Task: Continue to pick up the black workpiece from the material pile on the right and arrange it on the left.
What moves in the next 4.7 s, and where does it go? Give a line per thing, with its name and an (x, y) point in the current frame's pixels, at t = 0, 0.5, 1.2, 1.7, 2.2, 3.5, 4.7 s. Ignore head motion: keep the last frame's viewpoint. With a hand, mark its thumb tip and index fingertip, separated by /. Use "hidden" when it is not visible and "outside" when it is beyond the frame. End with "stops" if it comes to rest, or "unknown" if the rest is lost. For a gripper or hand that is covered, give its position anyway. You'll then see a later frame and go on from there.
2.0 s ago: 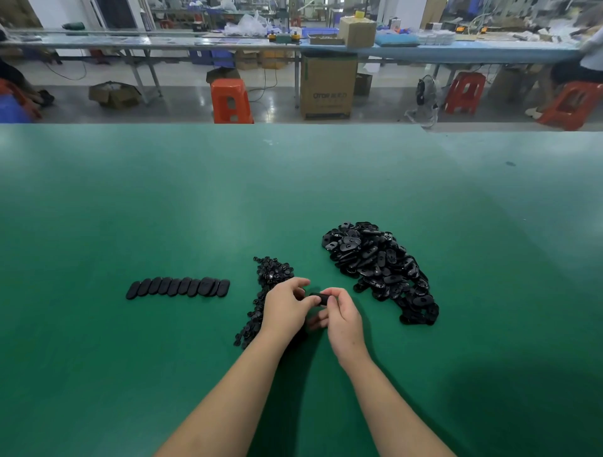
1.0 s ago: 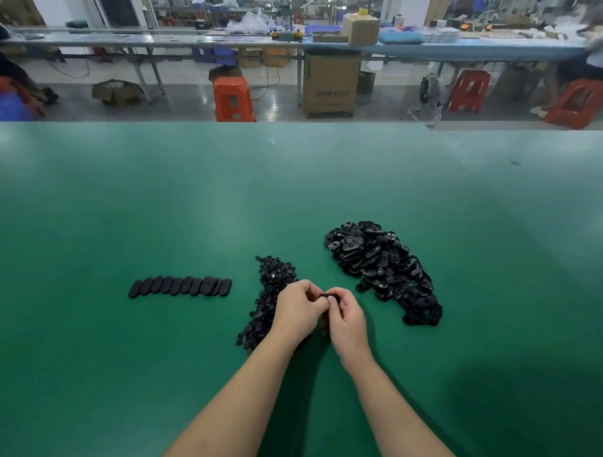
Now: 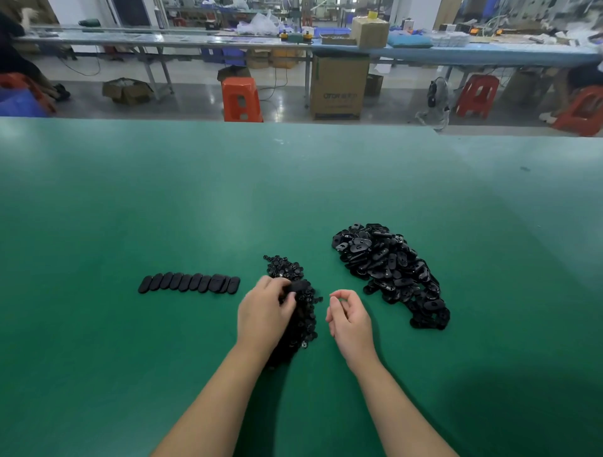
black oval plastic shell: (295, 286) (224, 282) stops
left hand: (290, 292)/(286, 284) (229, 285)/(216, 288) (263, 295)/(264, 293) (257, 297)/(256, 300) (253, 293)/(257, 288) (254, 294)/(259, 290) (330, 298)/(332, 299)
right hand: (333, 300)/(329, 301) (331, 300)/(325, 307) (330, 301)/(324, 307) (329, 301)/(323, 307) (326, 302)/(320, 307) (339, 295)/(338, 293) (341, 310)/(337, 301)

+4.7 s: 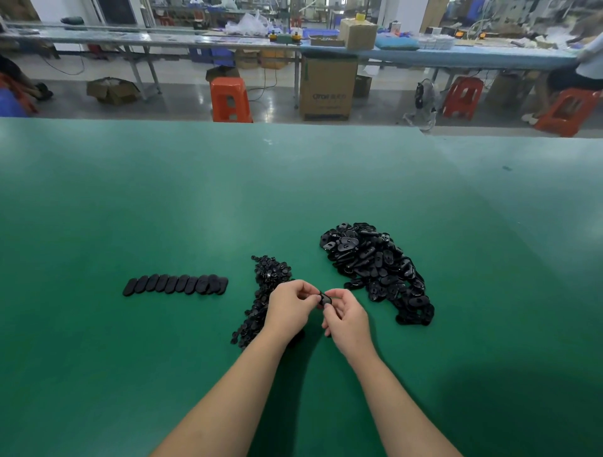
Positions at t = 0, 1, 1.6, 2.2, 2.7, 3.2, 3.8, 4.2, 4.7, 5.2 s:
black oval plastic shell: (325, 300) (325, 298) (329, 297) (330, 299) (329, 298) (257, 276) (189, 285) stops
left hand: (317, 297)/(319, 297) (315, 297)/(319, 299) (321, 298)/(320, 297) (320, 298)/(319, 299) (316, 299)/(321, 296) (255, 282)/(250, 276) (229, 287)/(231, 286) (247, 304)/(248, 299) (241, 299)/(242, 302) (244, 304)/(243, 305)
right hand: (328, 308)/(325, 300) (328, 306)/(323, 298) (329, 300)/(324, 298) (328, 302)/(323, 299) (330, 301)/(326, 298) (330, 298)/(326, 294) (328, 300)/(322, 297) (331, 302)/(322, 299) (357, 289)/(358, 272) (356, 285)/(355, 282)

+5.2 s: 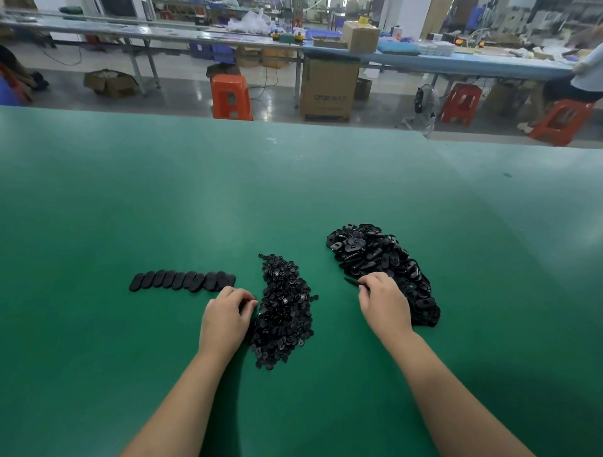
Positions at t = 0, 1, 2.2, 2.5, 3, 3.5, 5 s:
black oval plastic shell: (354, 282) (355, 300) (346, 299) (349, 300) (341, 294) (346, 306) (346, 305)
black oval plastic shell: hidden (364, 304) (353, 305) (360, 302) (357, 294) stops
left hand: (252, 302)/(251, 303) (248, 298)/(247, 303) (322, 288)/(340, 268) (334, 295)/(344, 293) (329, 290)/(336, 288) (332, 302)/(335, 294) (333, 308)/(334, 307)
right hand: (364, 286)/(363, 283) (360, 304)/(360, 296) (358, 303)/(352, 303) (366, 300)/(354, 300) (361, 300)/(358, 292) (352, 307)/(350, 311) (353, 311)/(348, 306)

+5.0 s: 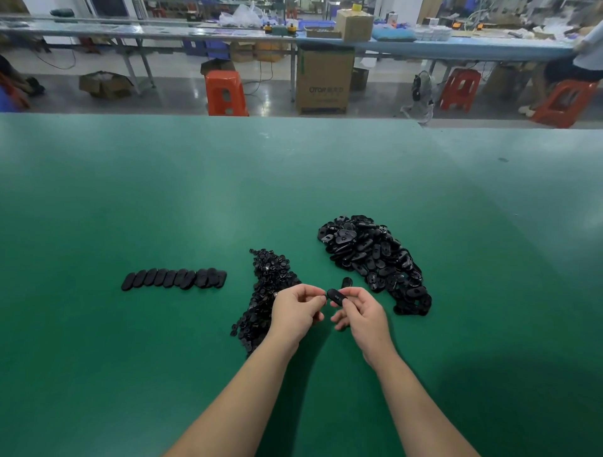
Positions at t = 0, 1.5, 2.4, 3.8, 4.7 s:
black oval plastic shell: (336, 297) (340, 296) (342, 297) (176, 275) (178, 276)
black oval plastic shell: (347, 284) (347, 284) (347, 284) (347, 284) (336, 302)
left hand: (322, 300)/(324, 299) (332, 298)/(332, 296) (335, 298)/(335, 301) (175, 280)/(167, 278) (244, 286)/(253, 283)

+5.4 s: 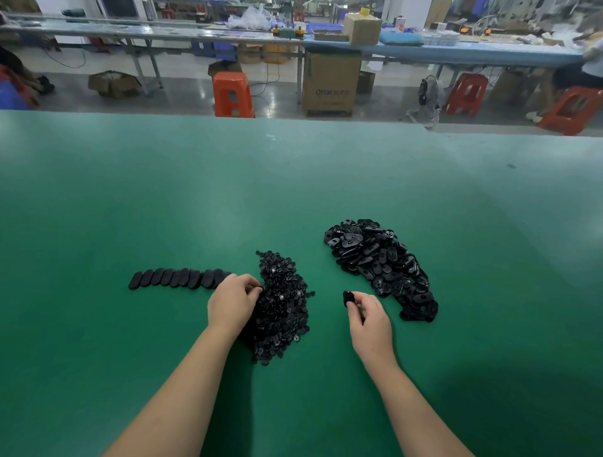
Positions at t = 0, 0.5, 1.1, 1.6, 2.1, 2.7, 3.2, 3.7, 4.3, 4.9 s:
black oval plastic shell: (350, 300) (351, 298) (349, 296) (347, 297) (343, 297) (349, 301) (345, 298) (351, 301) (349, 301) (221, 270)
small black plastic button: hidden hidden hidden (302, 281) (330, 292) hidden hidden hidden hidden hidden
left hand: (259, 285)/(261, 286) (263, 287)/(263, 289) (278, 281)/(282, 276) (299, 286)/(299, 282) (327, 294)/(328, 292) (337, 300)/(342, 301) (341, 301)/(340, 299) (343, 300)/(341, 301) (339, 302)/(342, 300) (226, 273)/(219, 274)

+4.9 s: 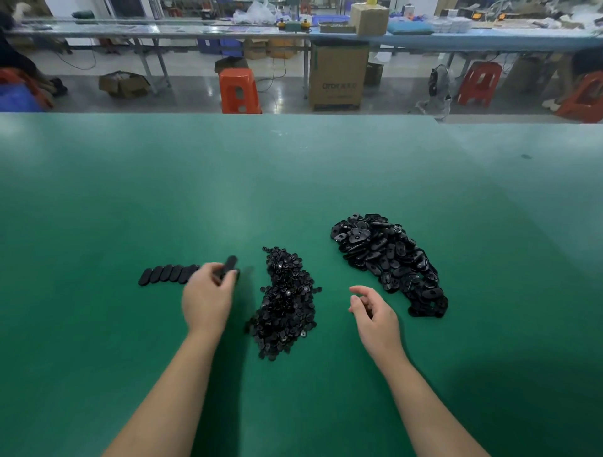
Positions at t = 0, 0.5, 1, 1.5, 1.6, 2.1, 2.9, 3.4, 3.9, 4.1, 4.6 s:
black oval plastic shell: (228, 266) (178, 273) stops
black oval plastic shell: hidden hidden hidden hidden hidden (389, 276) (364, 275) (342, 290) (337, 297) (338, 297) (338, 291)
left hand: (233, 269)/(225, 270) (180, 274)/(169, 276) (258, 279)/(263, 277) (260, 290)/(262, 289) (262, 291)/(264, 289) (261, 289)/(261, 287) (254, 287)/(256, 288) (249, 288)/(251, 280) (273, 278)/(275, 269) (296, 280)/(300, 274) (326, 290)/(330, 290)
right hand: (353, 297)/(348, 292) (350, 300)/(344, 298) (348, 305)/(342, 300) (349, 305)/(342, 301) (346, 306)/(340, 302) (387, 276)/(392, 267) (364, 279)/(358, 276) (342, 297)/(350, 273) (340, 295)/(341, 299) (340, 294)/(348, 284) (347, 295)/(342, 293)

